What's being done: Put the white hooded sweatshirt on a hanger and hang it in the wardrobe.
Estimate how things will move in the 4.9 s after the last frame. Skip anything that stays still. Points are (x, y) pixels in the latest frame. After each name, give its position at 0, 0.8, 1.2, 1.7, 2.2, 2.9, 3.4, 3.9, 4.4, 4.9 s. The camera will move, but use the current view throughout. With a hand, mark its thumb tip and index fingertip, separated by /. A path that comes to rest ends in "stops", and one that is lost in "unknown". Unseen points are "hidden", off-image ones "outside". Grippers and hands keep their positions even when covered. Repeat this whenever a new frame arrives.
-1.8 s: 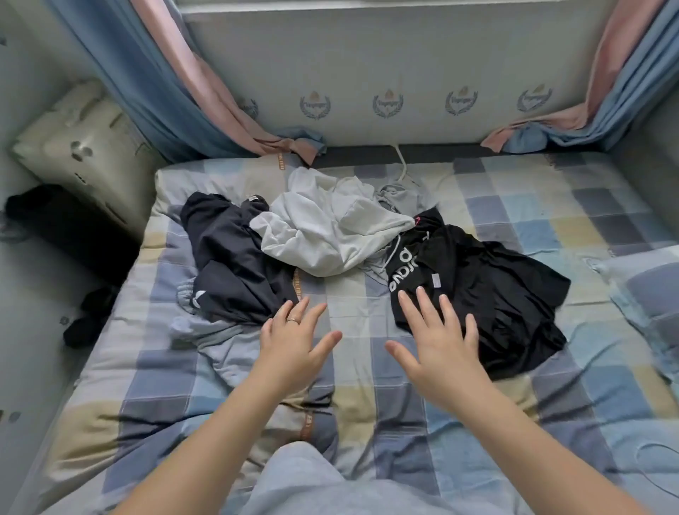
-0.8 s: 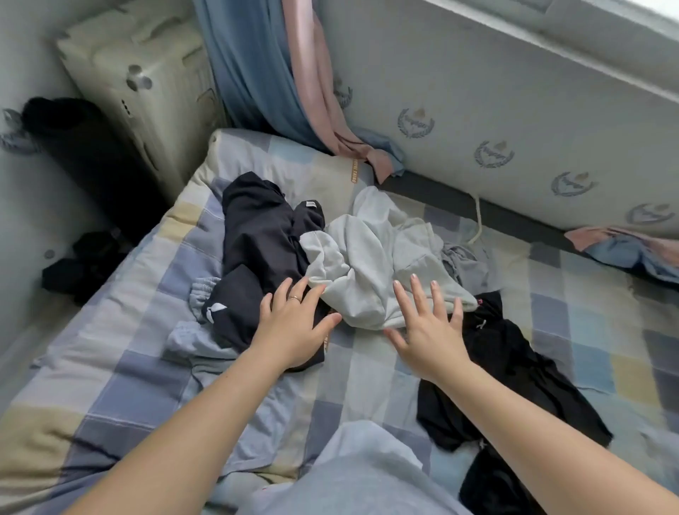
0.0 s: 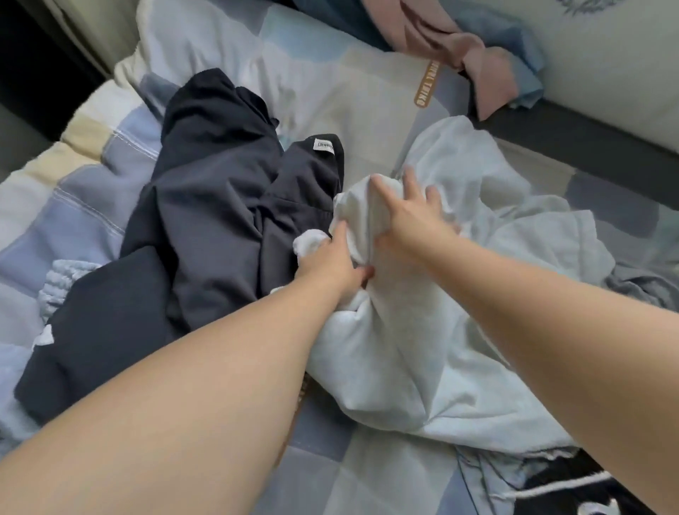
white hooded sweatshirt: (440, 292) (475, 313) (430, 437) outside outside outside outside outside hidden hidden
left hand: (373, 265)/(343, 216) (330, 376)/(339, 375) outside outside outside outside outside outside unknown
right hand: (386, 234)/(373, 180) (421, 318)/(430, 315) outside unknown

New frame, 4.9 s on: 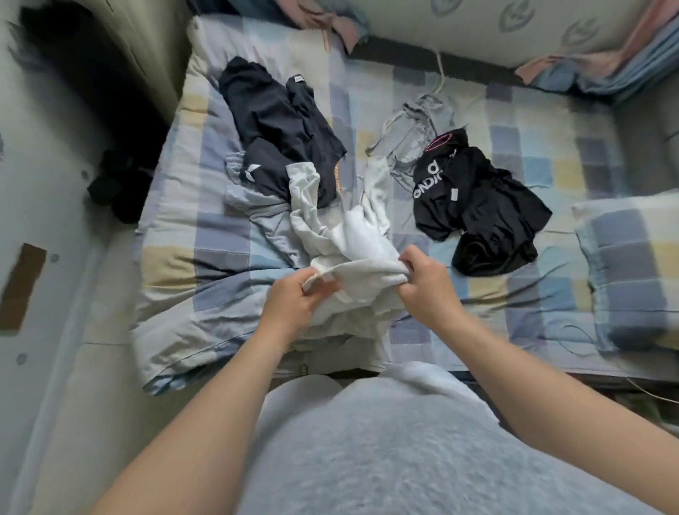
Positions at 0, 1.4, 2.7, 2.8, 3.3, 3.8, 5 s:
white hooded sweatshirt: (352, 265) (528, 373) (674, 352) (672, 354) (632, 329) (670, 344) (638, 312)
left hand: (341, 277)/(322, 293) (592, 298)/(582, 298) (675, 282)/(676, 289) outside (663, 240)/outside outside outside
right hand: (408, 282)/(403, 275) (626, 313)/(629, 300) outside outside (651, 314)/(657, 329) outside (641, 304)/(638, 317)

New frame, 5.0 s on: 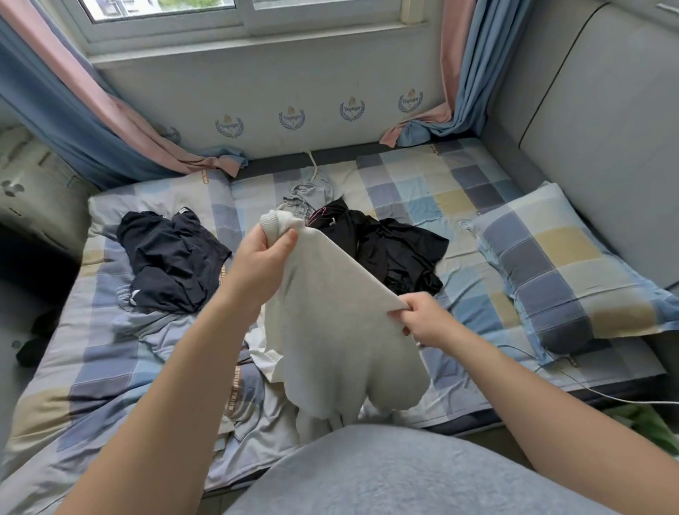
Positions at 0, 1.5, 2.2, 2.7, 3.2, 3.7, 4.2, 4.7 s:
white hooded sweatshirt: (339, 324) (337, 328) (335, 323) (384, 336) (410, 332) (365, 329) (330, 341) (375, 329)
left hand: (293, 229)/(299, 227) (289, 253)/(304, 253) (259, 233)/(271, 235) (364, 327)/(356, 300) (360, 308)/(355, 318) (319, 262)/(340, 267) (308, 223)/(321, 237) (331, 281)/(316, 263)
right hand: (389, 311)/(398, 325) (403, 241)/(405, 225) (399, 290)/(418, 309) (397, 236)/(404, 278) (420, 219)/(423, 258) (419, 240)/(416, 235) (358, 345)/(357, 343) (388, 277)/(395, 300)

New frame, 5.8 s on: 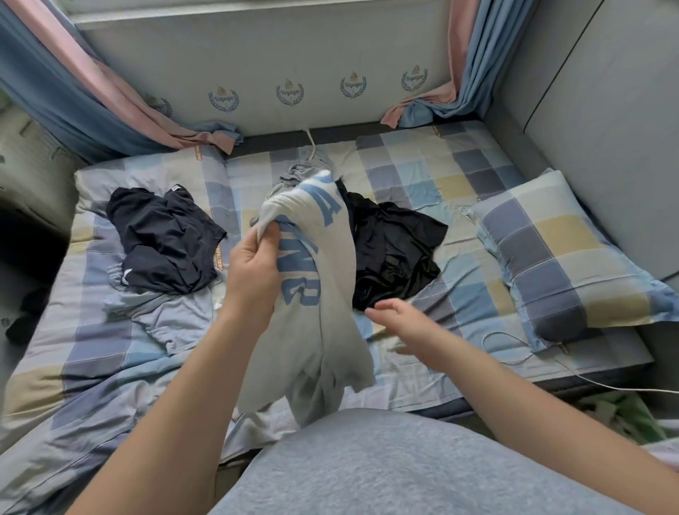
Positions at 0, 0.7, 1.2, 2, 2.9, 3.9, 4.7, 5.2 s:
white hooded sweatshirt: (308, 297) (340, 293) (398, 281) (380, 282) (326, 279) (382, 273) (331, 310) (361, 332)
left hand: (272, 223)/(292, 224) (272, 264)/(290, 265) (354, 292)/(325, 256) (393, 263)/(362, 214) (286, 185)/(284, 197) (353, 315)/(362, 327) (329, 265)/(336, 253) (366, 297)/(371, 294)
right hand: (363, 308)/(372, 309) (423, 251)/(415, 241) (434, 196)/(456, 208) (408, 167)/(375, 167) (386, 282)/(387, 290) (430, 192)/(418, 191) (350, 265)/(350, 248) (383, 281)/(369, 282)

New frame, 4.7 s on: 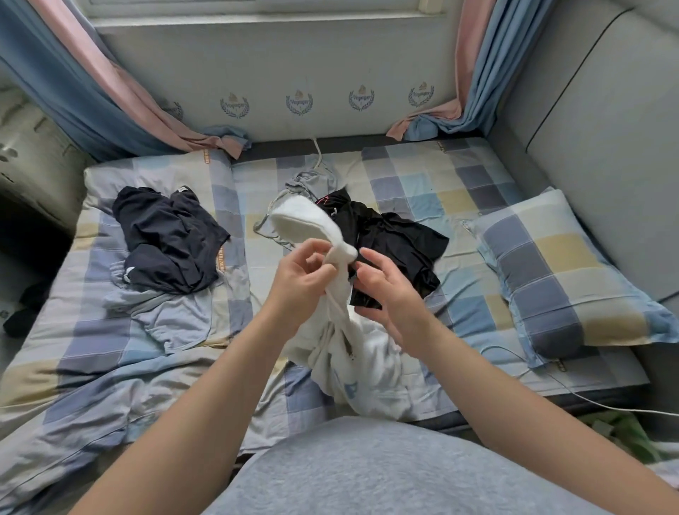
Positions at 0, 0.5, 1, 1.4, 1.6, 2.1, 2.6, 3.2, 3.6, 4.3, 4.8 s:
white hooded sweatshirt: (334, 313) (362, 337) (362, 327) (366, 335) (355, 343) (357, 337) (347, 335) (352, 329) (347, 340) (360, 341) (337, 363)
left hand: (335, 270)/(342, 258) (369, 302)/(374, 300) (309, 297)/(299, 295) (294, 324)/(306, 323) (306, 302)/(319, 304) (335, 299)/(351, 302) (309, 288)/(325, 295) (327, 275)/(345, 285) (313, 311)/(312, 328) (324, 334)/(336, 319) (332, 361)/(336, 362)
right hand: (354, 271)/(354, 254) (385, 288)/(372, 289) (435, 281)/(423, 273) (447, 281)/(435, 273) (415, 297)/(424, 289) (369, 313)/(368, 300) (438, 324)/(422, 337) (379, 336)/(371, 340) (383, 328)/(367, 326) (401, 344)/(386, 347) (328, 370)/(332, 394)

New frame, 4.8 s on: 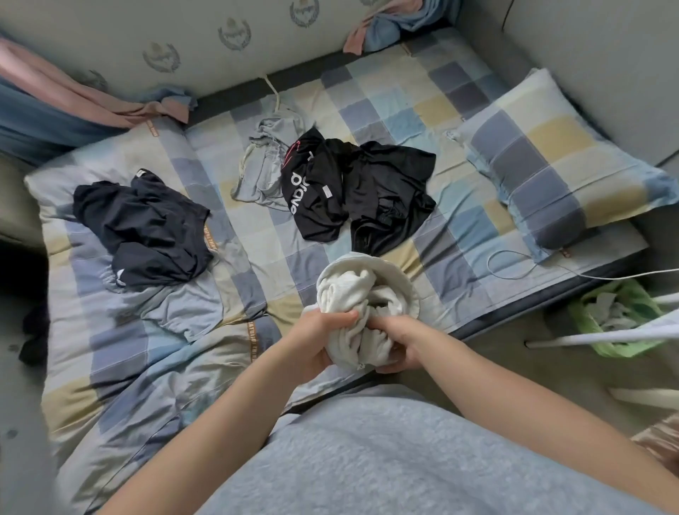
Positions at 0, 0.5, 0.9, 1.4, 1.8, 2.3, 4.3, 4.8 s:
white hooded sweatshirt: (363, 313) (344, 356) outside outside hidden hidden hidden hidden
left hand: (359, 314)/(362, 313) (288, 334)/(310, 325) (398, 456)/(415, 461) outside unknown
right hand: (355, 321)/(364, 341) (416, 381)/(394, 383) outside outside unknown

